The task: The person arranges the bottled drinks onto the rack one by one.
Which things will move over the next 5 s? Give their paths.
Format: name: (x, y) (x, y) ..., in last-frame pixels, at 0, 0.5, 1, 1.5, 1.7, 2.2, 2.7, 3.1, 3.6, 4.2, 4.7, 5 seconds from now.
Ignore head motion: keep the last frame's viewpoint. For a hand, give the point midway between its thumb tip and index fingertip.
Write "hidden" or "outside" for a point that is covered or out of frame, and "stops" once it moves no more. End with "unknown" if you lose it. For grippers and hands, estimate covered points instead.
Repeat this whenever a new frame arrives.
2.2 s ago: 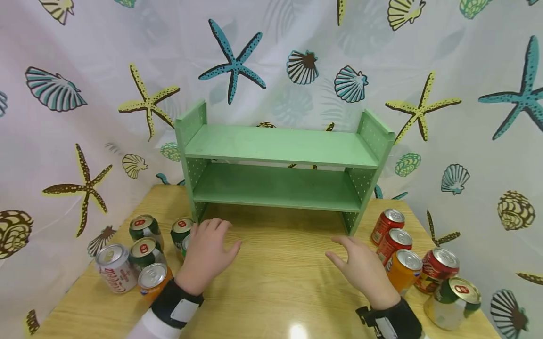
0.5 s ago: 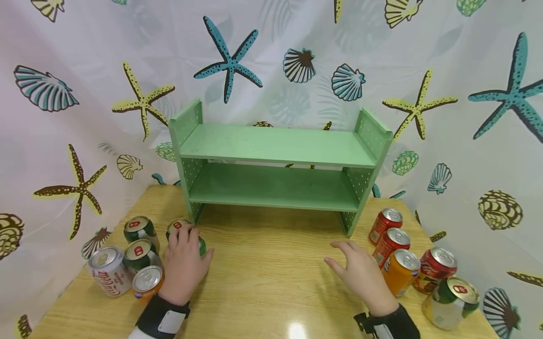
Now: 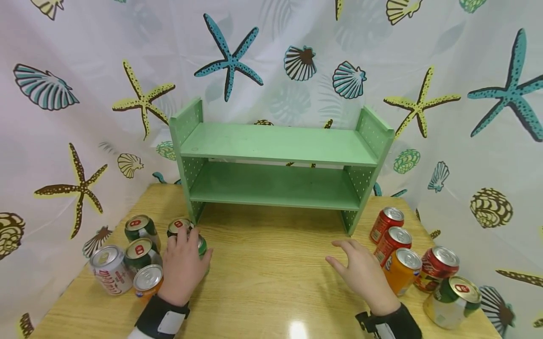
green soda can: (199, 251) (199, 255) (201, 258) (203, 259) (205, 258) (216, 253) (231, 248) (243, 246) (254, 250) (265, 249) (269, 250) (271, 250)
left hand: (210, 237) (212, 240) (212, 242) (215, 244) (218, 242) (230, 240) (244, 236) (256, 237) (268, 240) (278, 243) (281, 244) (283, 245)
right hand: (328, 246) (327, 246) (328, 246) (327, 247) (327, 246) (326, 244) (316, 239) (296, 240) (277, 247) (262, 248) stops

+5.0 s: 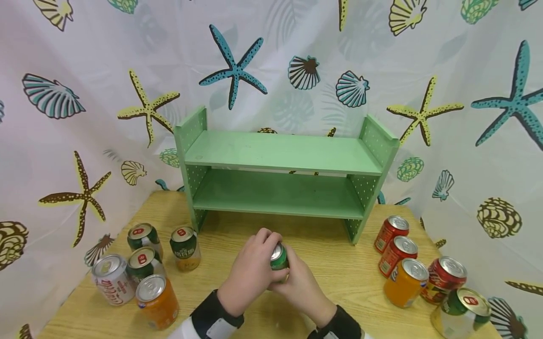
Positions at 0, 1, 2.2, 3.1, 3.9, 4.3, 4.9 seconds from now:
green soda can: (277, 261) (278, 263) (301, 238) (342, 173) (357, 130) (359, 129) (361, 131)
left hand: (287, 253) (291, 252) (279, 249) (256, 260) (257, 261) (260, 265) (260, 266)
right hand: (270, 257) (273, 257) (297, 232) (336, 168) (352, 128) (355, 127) (358, 129)

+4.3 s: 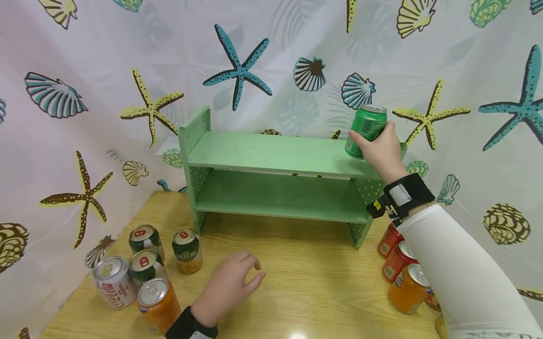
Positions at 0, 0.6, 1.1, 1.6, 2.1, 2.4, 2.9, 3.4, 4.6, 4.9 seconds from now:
right hand: (361, 129) (364, 131) (363, 130) (362, 133) (362, 133) (363, 134) (365, 134) (366, 133) (337, 164) (332, 174)

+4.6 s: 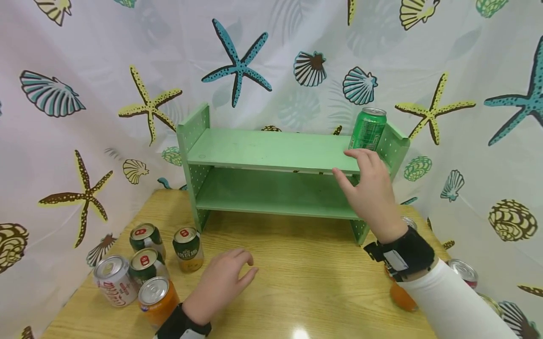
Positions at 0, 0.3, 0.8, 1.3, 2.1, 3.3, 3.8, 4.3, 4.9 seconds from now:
left hand: (258, 264) (256, 264) (257, 262) (254, 264) (253, 264) (211, 260) (193, 263) (187, 270) (186, 279)
right hand: (338, 161) (333, 171) (329, 184) (324, 203) (325, 218) (316, 247) (317, 250) (318, 252) (322, 254)

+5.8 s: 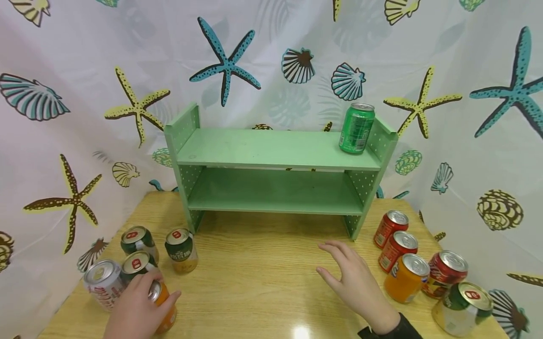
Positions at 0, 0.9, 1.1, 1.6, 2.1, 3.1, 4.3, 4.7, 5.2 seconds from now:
orange soda can: (157, 306) (159, 305) (162, 298) (190, 291) (218, 284) (256, 281) (282, 276) stops
left hand: (178, 281) (177, 280) (182, 274) (211, 267) (238, 265) (274, 263) (296, 264) stops
right hand: (317, 252) (321, 253) (321, 252) (320, 252) (314, 254) (290, 267) (275, 266) (273, 267) (272, 270)

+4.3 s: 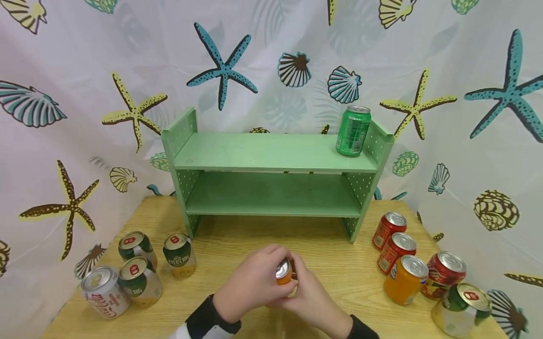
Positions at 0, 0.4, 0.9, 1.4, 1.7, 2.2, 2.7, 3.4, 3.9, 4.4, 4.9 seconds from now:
orange soda can: (281, 280) (281, 279) (281, 281) (279, 284) (277, 282) (286, 276) (296, 261) (307, 235) (312, 210) (316, 185) (319, 161)
left hand: (294, 267) (295, 268) (295, 268) (296, 268) (289, 258) (267, 254) (259, 260) (254, 268) (254, 271) (252, 274) (247, 274)
right hand: (274, 269) (271, 270) (270, 273) (269, 278) (269, 276) (278, 268) (288, 254) (299, 228) (305, 207) (309, 180) (313, 158)

